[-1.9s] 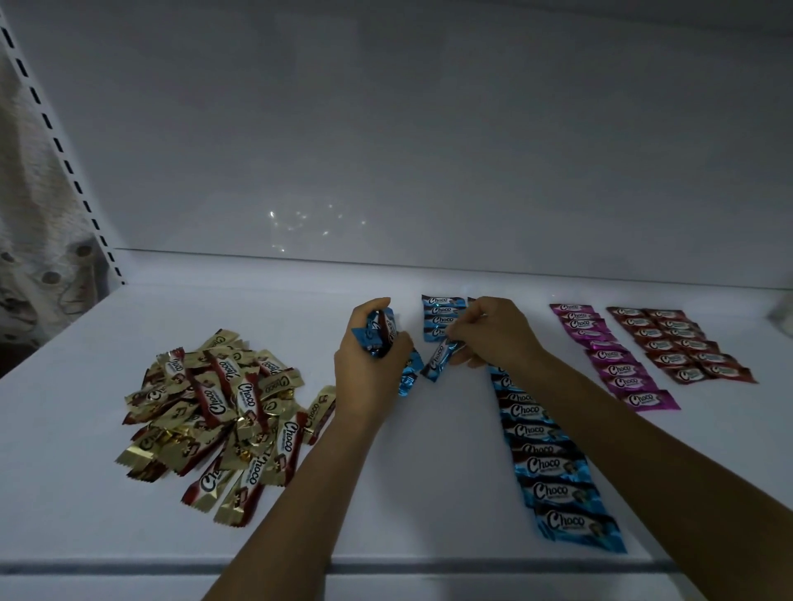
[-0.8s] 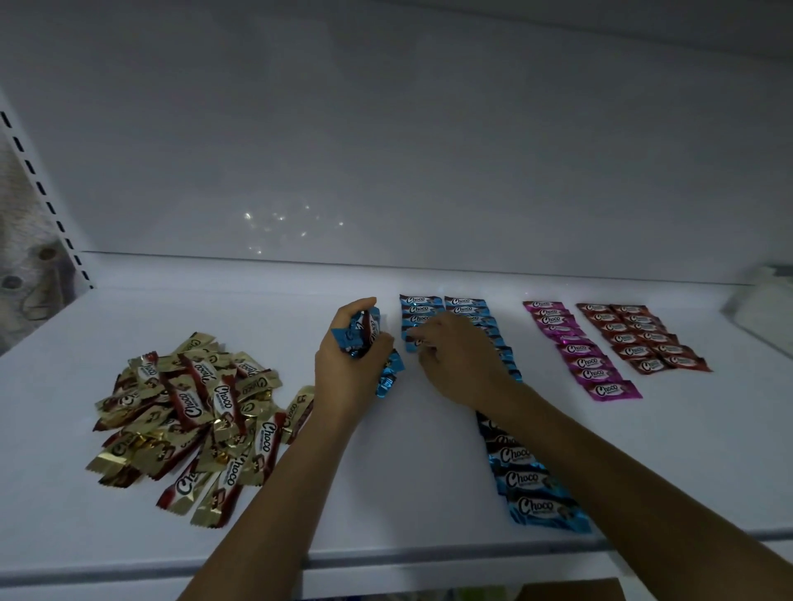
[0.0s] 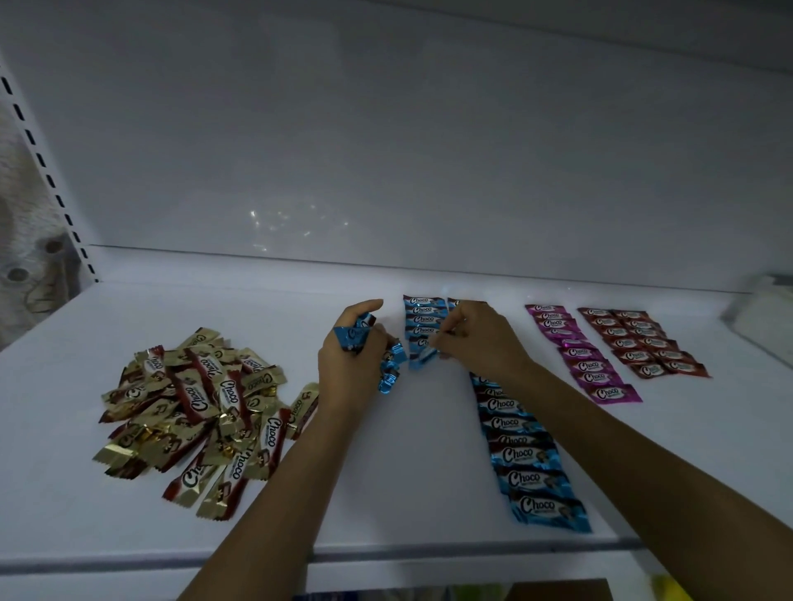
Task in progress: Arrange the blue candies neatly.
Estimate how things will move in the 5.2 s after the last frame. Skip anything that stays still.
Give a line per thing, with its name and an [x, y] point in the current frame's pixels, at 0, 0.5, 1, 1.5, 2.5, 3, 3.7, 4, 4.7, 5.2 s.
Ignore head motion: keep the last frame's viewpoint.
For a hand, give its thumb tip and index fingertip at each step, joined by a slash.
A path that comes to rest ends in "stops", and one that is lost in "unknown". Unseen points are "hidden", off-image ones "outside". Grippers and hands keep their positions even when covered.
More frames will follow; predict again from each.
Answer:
bunch of blue candies: [370, 346] [372, 348] [392, 360] [373, 350] [367, 346] [378, 350] [373, 354] [373, 353] [371, 352] [370, 359]
blue Choco candy: hidden hidden [388, 345] [436, 312] [426, 370] stops
blue Choco candy: hidden hidden hidden hidden hidden [408, 355] [439, 373] [430, 380] hidden hidden
left hand: [373, 327]/[381, 304] [376, 328]/[383, 304] [394, 355]/[411, 338] [376, 328]/[380, 317] [372, 322]/[376, 311] [373, 318]/[393, 311] [376, 313]/[387, 317] [378, 317]/[386, 317] [374, 319]/[383, 314] [357, 312]/[379, 313]
right hand: [429, 337]/[442, 333] [421, 369]/[409, 346] [386, 355]/[382, 312] [438, 324]/[437, 314] [435, 379]/[417, 360] [389, 362]/[399, 356] [448, 354]/[456, 359] [446, 368]/[460, 376] [396, 383]/[400, 379] [405, 351]/[399, 350]

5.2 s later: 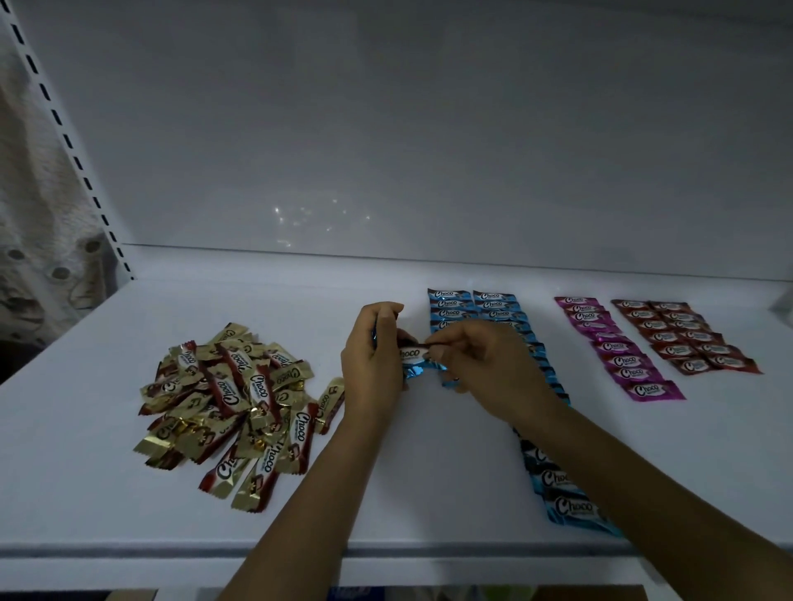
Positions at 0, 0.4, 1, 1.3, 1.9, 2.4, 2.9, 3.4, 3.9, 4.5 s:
bunch of blue candies: [396, 354] [396, 347] [399, 345] [400, 345] [411, 350] [406, 357] [412, 361] [416, 363] [461, 383] [428, 419]
blue Choco candy: [419, 356] [472, 370] [462, 397] stops
blue Choco candy: hidden hidden hidden hidden [432, 352] [485, 395] [467, 417] [469, 419] [488, 425] [488, 425]
blue Choco candy: hidden hidden hidden hidden hidden hidden hidden hidden [482, 354] [522, 364]
left hand: [383, 307]/[406, 307] [391, 309]/[406, 311] [400, 314]/[414, 315] [402, 312]/[419, 310] [419, 307]/[443, 305] [405, 319]/[423, 311] [413, 321]/[431, 317] [416, 325]/[436, 319] [503, 359]/[500, 352] [456, 379]/[467, 390]
right hand: [433, 346]/[427, 345] [492, 349]/[480, 349] [482, 387]/[475, 377] [479, 388]/[471, 385] [427, 347]/[428, 325] [484, 389]/[481, 360] [474, 393]/[491, 396] [483, 397]/[485, 392] [510, 329]/[505, 327] [513, 363]/[514, 358]

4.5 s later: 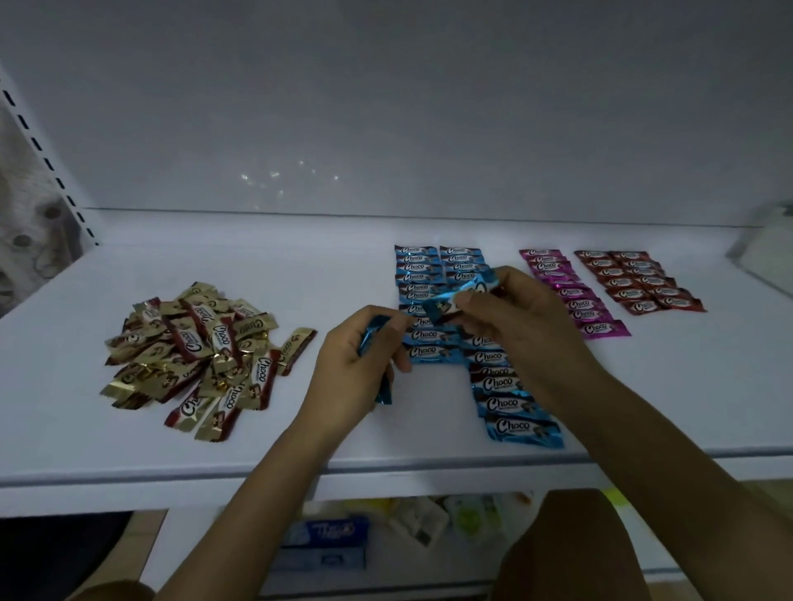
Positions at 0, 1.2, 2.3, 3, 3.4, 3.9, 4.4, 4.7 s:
bunch of blue candies: [377, 353] [342, 322] hidden hidden hidden hidden hidden hidden
blue Choco candy: [460, 296] [429, 368] stops
blue Choco candy: hidden [385, 349] [428, 390] stops
blue Choco candy: hidden hidden [366, 347] [380, 367] [392, 370] [407, 341] [423, 371] [434, 410]
left hand: [402, 315]/[414, 326] [360, 316]/[379, 303] [394, 341]/[388, 331] [403, 354]/[396, 361] [372, 320]/[406, 303] [372, 328]/[403, 342] [397, 373]/[408, 356] [416, 402]/[419, 390]
right hand: [454, 297]/[456, 293] [401, 309]/[401, 320] [450, 372]/[455, 375] [427, 379]/[429, 350] [398, 367]/[393, 342] [429, 347]/[426, 345] [447, 362]/[449, 360] [446, 383]/[453, 385]

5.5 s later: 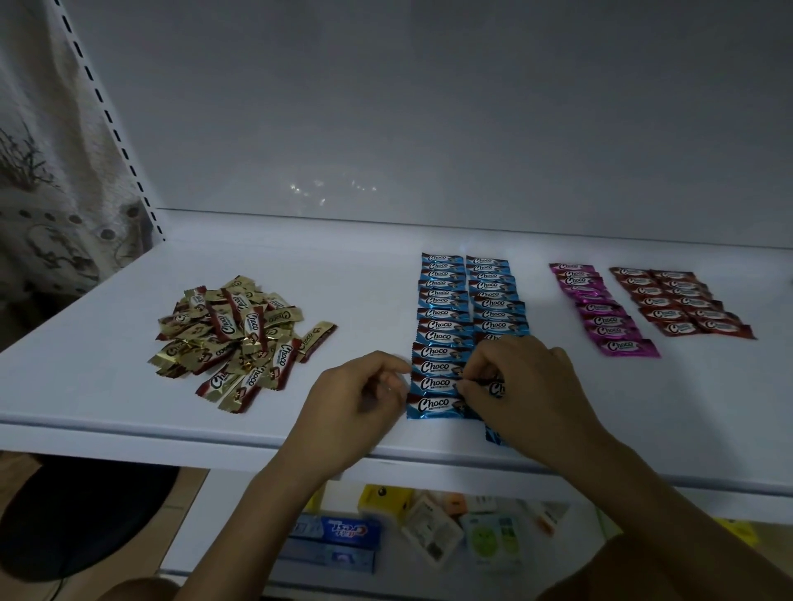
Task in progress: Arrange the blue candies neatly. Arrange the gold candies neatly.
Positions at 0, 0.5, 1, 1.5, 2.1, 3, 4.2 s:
pile of gold candies: [230, 338] [230, 338] [220, 327] [208, 291] [207, 273] stops
left hand: [396, 383]/[410, 375] [402, 376]/[393, 334] [277, 376]/[244, 303] [262, 339]/[278, 279] [274, 317]/[281, 262] [284, 288]/[293, 265] [291, 275]/[291, 255]
right hand: [454, 379]/[467, 377] [441, 374]/[448, 330] [273, 325]/[284, 310] [276, 285]/[278, 286] [286, 250]/[286, 243] [296, 245]/[282, 249] [303, 262]/[303, 265]

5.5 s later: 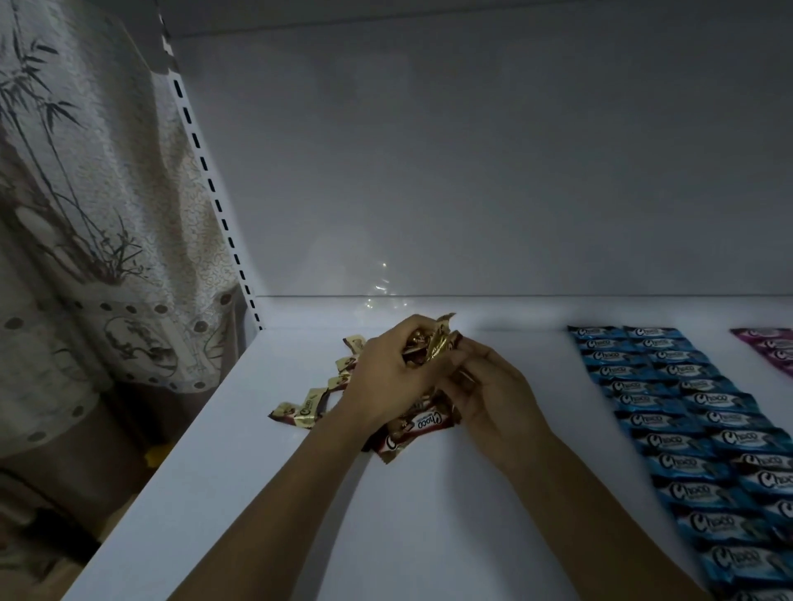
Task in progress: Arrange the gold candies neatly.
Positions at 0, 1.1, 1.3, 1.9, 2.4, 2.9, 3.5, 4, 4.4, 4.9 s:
handful of gold candies: [430, 346] [364, 328] [378, 335] [362, 331] [285, 360] [341, 310] [446, 373] [442, 373] [425, 371] [418, 365]
gold Choco candy: hidden [408, 350] [431, 351] [456, 356] [418, 346] [437, 334] [505, 393] [506, 377] [495, 335] [507, 334]
left hand: [458, 349]/[449, 336] [376, 311]/[392, 315] [390, 323]/[405, 324] [374, 316]/[383, 310] [309, 334]/[312, 341] [355, 294]/[353, 302] [470, 359]/[477, 358] [448, 349]/[459, 352] [430, 346]/[440, 338] [428, 340]/[443, 345]
right hand: [449, 350]/[438, 340] [439, 338]/[416, 354] [447, 347]/[434, 356] [477, 347]/[468, 359] [440, 334]/[430, 352] [456, 326]/[448, 336] [514, 342]/[512, 326] [515, 382]/[502, 357] [498, 350]/[496, 330] [448, 378]/[462, 413]

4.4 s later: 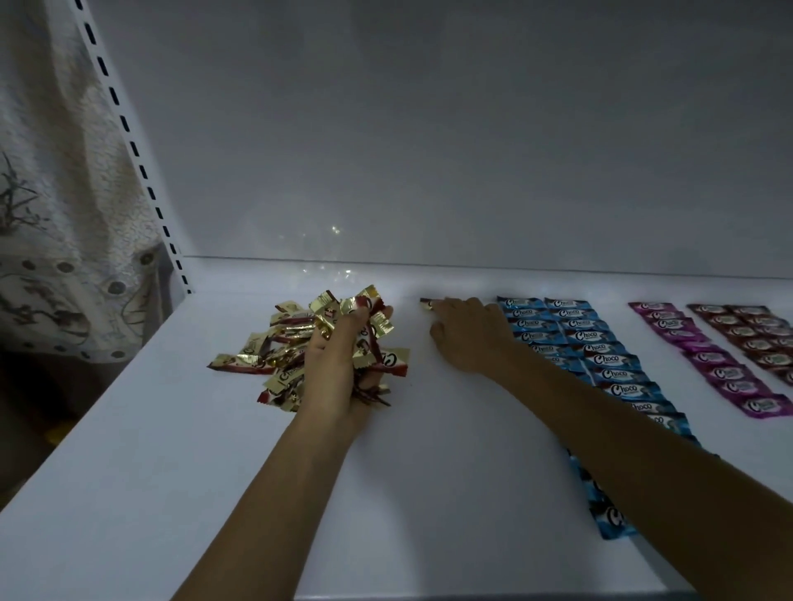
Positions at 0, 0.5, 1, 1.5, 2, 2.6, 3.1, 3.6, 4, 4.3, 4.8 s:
handful of gold candies: [363, 335] [356, 328] [351, 331] [353, 332] [337, 333] [354, 333] [370, 342] [365, 345] [359, 342] stops
gold Choco candy: hidden [385, 361] [457, 363] [425, 357] [400, 317] [391, 297] [398, 295] stops
gold Choco candy: hidden hidden hidden hidden hidden hidden [410, 282] [438, 332] [400, 342] [398, 316] hidden
left hand: [368, 310]/[379, 304] [366, 304]/[381, 310] [353, 305]/[360, 301] [356, 309]/[373, 308] [342, 305]/[355, 306] [355, 310]/[367, 307] [374, 320]/[392, 325] [365, 315]/[379, 310] [363, 315]/[379, 320] [360, 313]/[365, 310] [364, 312]/[376, 321]
right hand: [435, 318]/[434, 300] [383, 338]/[396, 373] [448, 332]/[436, 334] [431, 348]/[420, 334] [391, 343]/[391, 314] [401, 294]/[388, 296] [443, 263]/[436, 269] [451, 308]/[435, 301] [405, 346]/[393, 329] [402, 328]/[391, 308] [374, 324]/[389, 324]

